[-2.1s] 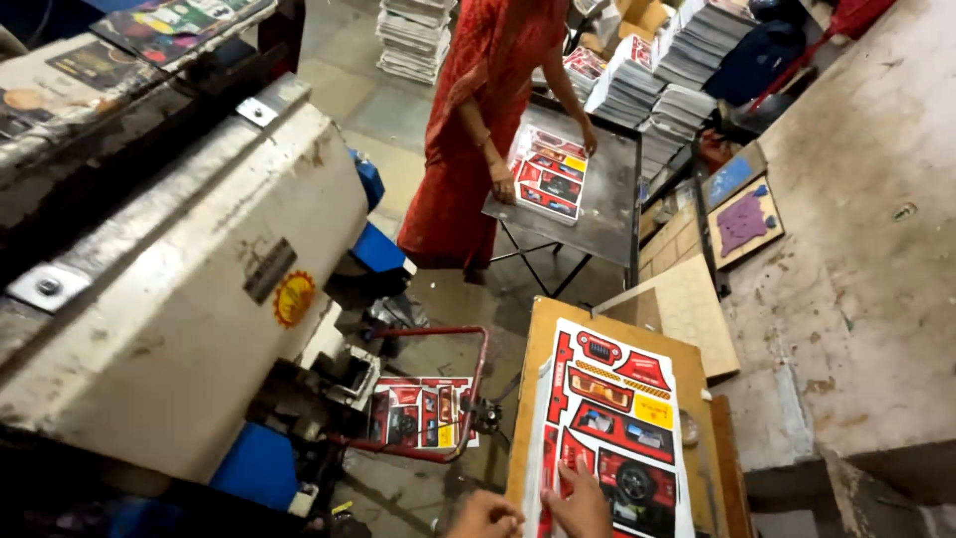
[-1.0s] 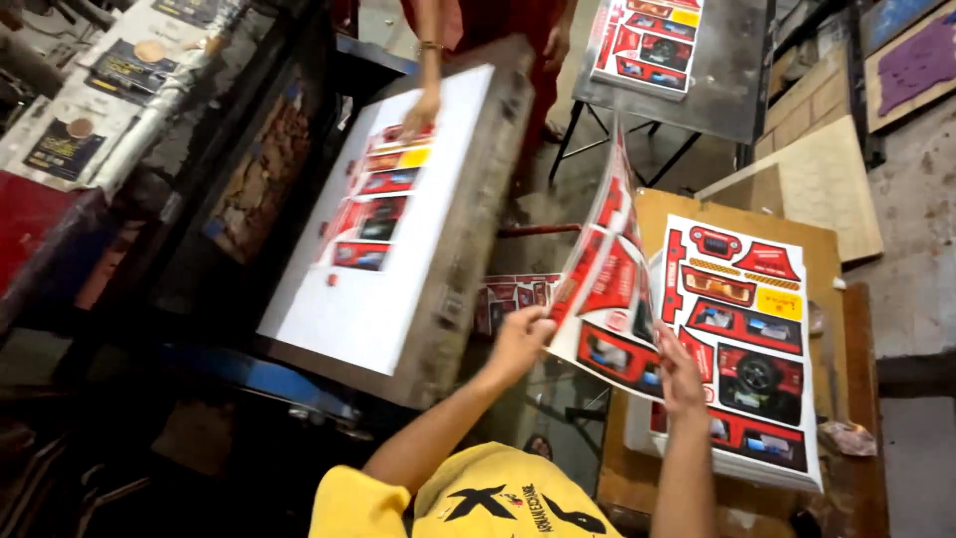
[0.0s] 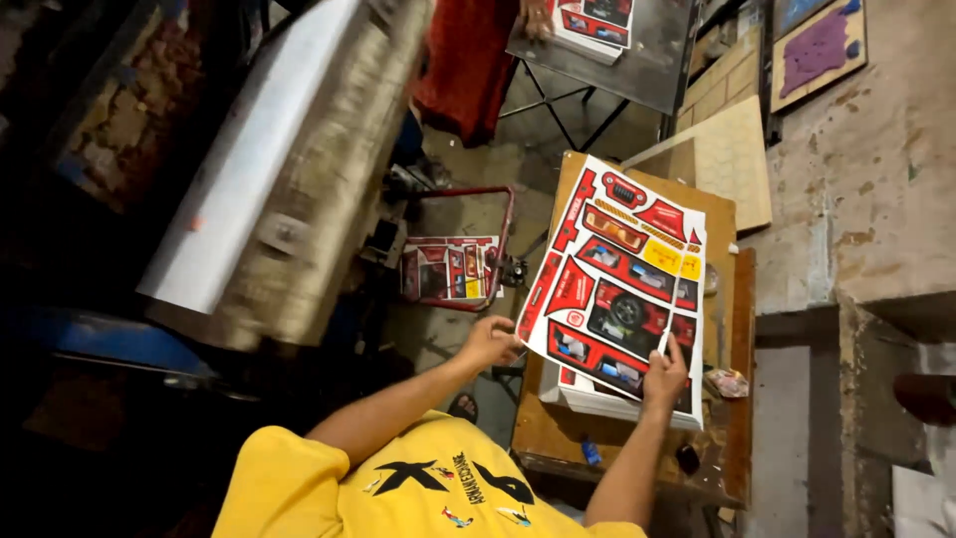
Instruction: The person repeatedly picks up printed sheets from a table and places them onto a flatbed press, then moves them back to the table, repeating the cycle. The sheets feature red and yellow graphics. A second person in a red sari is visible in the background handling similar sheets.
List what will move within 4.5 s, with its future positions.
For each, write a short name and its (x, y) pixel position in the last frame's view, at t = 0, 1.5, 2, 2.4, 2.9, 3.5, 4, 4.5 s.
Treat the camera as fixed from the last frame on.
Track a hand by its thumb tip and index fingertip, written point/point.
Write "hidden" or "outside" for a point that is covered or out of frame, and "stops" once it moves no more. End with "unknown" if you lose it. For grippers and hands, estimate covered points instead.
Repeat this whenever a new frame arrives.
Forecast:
red printed sticker sheet: (612, 281) (350, 125) (310, 143) (257, 116) (257, 116) (257, 116) (257, 116) hidden
red printed sticker sheet: (684, 329) (684, 329) (684, 329) (684, 329) (684, 329) (604, 250) (394, 131) (348, 160)
left hand: (518, 339)/(512, 327) (280, 209)/(290, 221) (244, 213)/(232, 220) (330, 258)/(338, 258) (535, 349)/(543, 352) (548, 293)/(558, 272) (282, 190)/(289, 202) (254, 213)/(240, 221)
right hand: (653, 354)/(670, 333) (425, 208)/(428, 185) (367, 223)/(368, 200) (552, 308)/(574, 285) (555, 334)/(572, 307) (618, 341)/(611, 336) (405, 203)/(425, 172) (366, 224)/(381, 185)

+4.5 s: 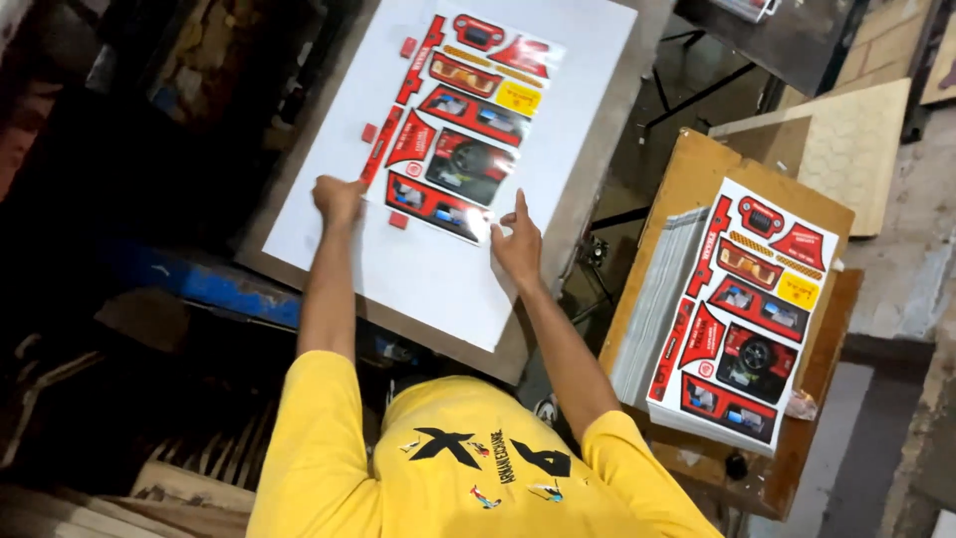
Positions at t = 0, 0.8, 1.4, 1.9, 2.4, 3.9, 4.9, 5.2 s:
red printed sticker sheet: (463, 127) hidden hidden (427, 138) (427, 138) hidden hidden hidden
red printed sticker sheet: (744, 311) (744, 311) (735, 298) (638, 195) (471, 129) hidden outside outside
red printed sticker sheet: hidden hidden hidden (751, 320) (751, 320) (786, 325) (435, 142) (400, 128)
left hand: (360, 181)/(344, 187) outside (701, 385)/(694, 391) (547, 268)/(554, 281) (380, 171)/(373, 178) (706, 357)/(707, 360) (358, 175)/(344, 179) (346, 188)/(347, 189)
right hand: (498, 228)/(523, 188) (681, 365)/(704, 341) (726, 370)/(732, 360) (670, 307)/(686, 274) (516, 209)/(527, 176) (752, 387)/(775, 380) (496, 211)/(508, 174) (581, 271)/(593, 244)

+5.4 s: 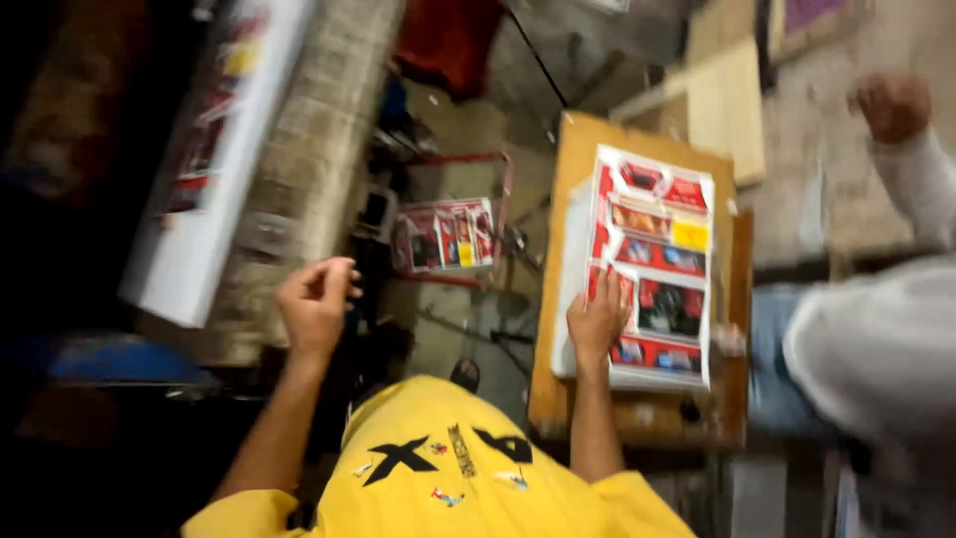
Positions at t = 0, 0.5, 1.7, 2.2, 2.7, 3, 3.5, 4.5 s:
red printed sticker sheet: (651, 266) (651, 266) (390, 141) (307, 149) hidden hidden hidden outside
red printed sticker sheet: hidden hidden (654, 274) (654, 274) (654, 274) (654, 274) (651, 271) (346, 136)
left hand: (343, 261)/(352, 261) (589, 351)/(592, 352) (287, 208)/(290, 215) (222, 227)/(210, 231) (554, 349)/(546, 350) (605, 368)/(602, 364) (622, 319)/(626, 308) (249, 207)/(241, 212)
right hand: (576, 293)/(601, 270) (604, 327)/(621, 301) (415, 218)/(426, 186) (450, 243)/(449, 217) (592, 322)/(619, 291) (605, 327)/(620, 302) (680, 360)/(697, 354) (390, 224)/(393, 196)

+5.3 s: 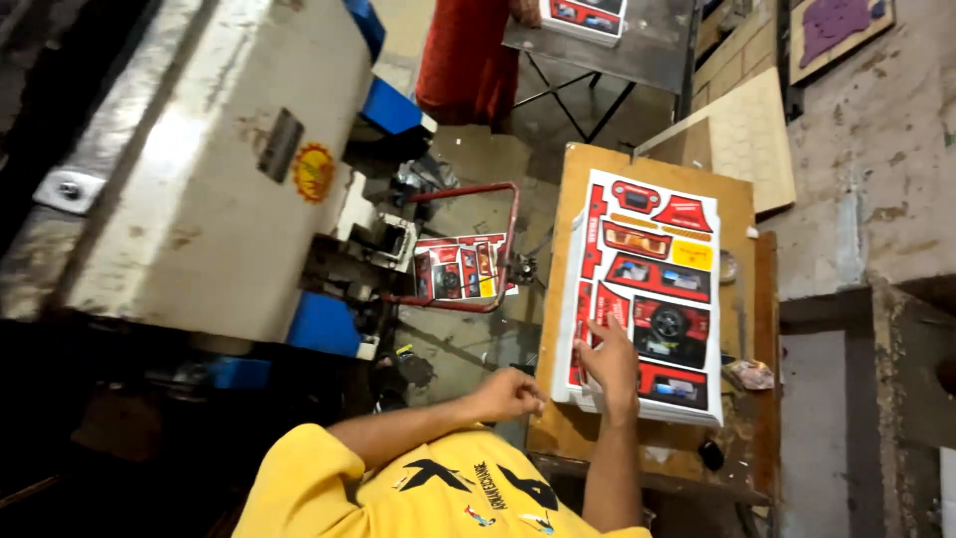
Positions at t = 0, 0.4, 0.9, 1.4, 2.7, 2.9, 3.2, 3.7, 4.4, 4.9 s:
red printed sticker sheet: (650, 291) (645, 306) (557, 246) (371, 166) hidden hidden hidden (289, 128) (289, 128) hidden
red printed sticker sheet: hidden hidden (650, 294) (650, 294) (648, 291) (643, 278) (621, 257) (384, 141) (239, 154) (239, 154)
left hand: (540, 403)/(544, 401) (590, 369)/(594, 380) (503, 298)/(509, 287) (287, 215)/(288, 222) (573, 358)/(582, 363) (587, 341)/(593, 348) (557, 297)/(566, 282) (325, 227)/(332, 240) (243, 232)/(250, 235) (559, 353)/(559, 353)
right hand: (577, 343)/(594, 317) (619, 363)/(640, 339) (589, 342)/(580, 334) (394, 217)/(403, 193) (592, 346)/(604, 324) (625, 351)/(646, 332) (645, 348)/(646, 344) (441, 241)/(458, 212) (480, 276)/(488, 253) (577, 330)/(596, 300)

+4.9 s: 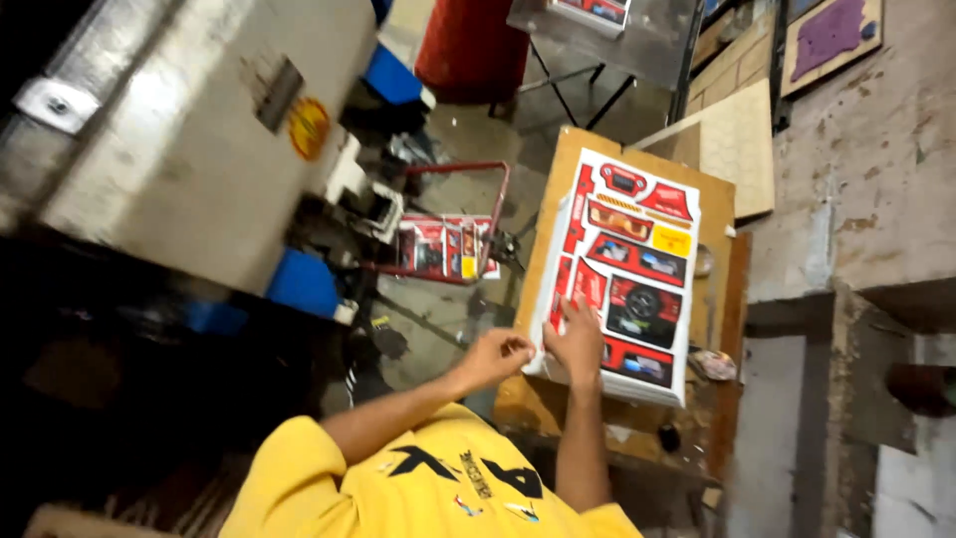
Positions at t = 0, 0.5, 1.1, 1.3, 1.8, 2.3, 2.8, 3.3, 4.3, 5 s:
red printed sticker sheet: (624, 272) (619, 265) (477, 158) (387, 122) (308, 129) hidden hidden hidden outside outside
red printed sticker sheet: hidden hidden (623, 279) (623, 279) (623, 279) (623, 279) (616, 280) (598, 233) (302, 128) hidden
left hand: (526, 349)/(527, 349) (571, 328)/(575, 332) (397, 236)/(409, 244) (298, 198)/(302, 209) (206, 179)/(195, 185) (428, 308)/(434, 307) (547, 326)/(552, 342) (549, 282)/(557, 257) (200, 181)/(184, 185) (522, 352)/(526, 352)
right hand: (547, 327)/(568, 298) (601, 331)/(614, 307) (534, 268)/(533, 243) (418, 219)/(428, 195) (350, 211)/(354, 185) (537, 320)/(570, 291) (560, 322)/(578, 297) (615, 335)/(608, 332) (362, 211)/(360, 188) (552, 326)/(575, 300)

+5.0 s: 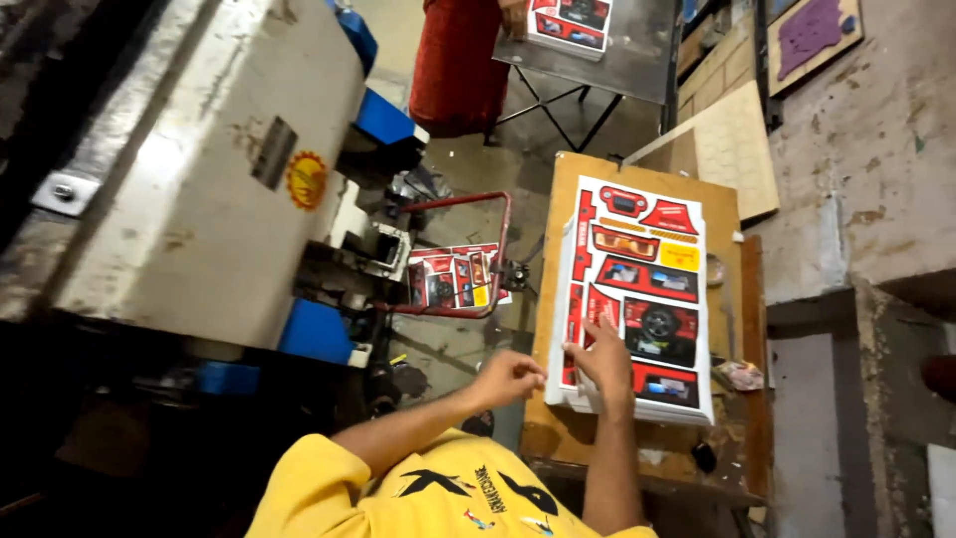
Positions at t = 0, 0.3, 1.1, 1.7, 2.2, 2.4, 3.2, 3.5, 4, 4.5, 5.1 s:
red printed sticker sheet: (639, 296) (637, 289) (440, 183) (317, 178) hidden hidden hidden outside outside outside hidden
red printed sticker sheet: hidden hidden (639, 289) (639, 289) (639, 289) (639, 289) (628, 255) (485, 196) (297, 164) (185, 139) hidden
left hand: (539, 378)/(543, 377) (592, 351)/(595, 366) (362, 258)/(370, 267) (224, 231)/(215, 242) (411, 327)/(418, 327) (511, 365)/(514, 362) (576, 298)/(576, 282) (416, 263)/(422, 269) (248, 220)/(251, 228) (253, 271)/(265, 276) (566, 363)/(571, 357)
right hand: (567, 347)/(589, 318) (600, 344)/(617, 319) (499, 273)/(503, 242) (352, 248)/(352, 223) (562, 329)/(590, 304) (569, 339)/(593, 307) (653, 351)/(658, 347) (543, 289)/(540, 271) (363, 242)/(370, 216) (517, 290)/(531, 268) (581, 324)/(596, 305)

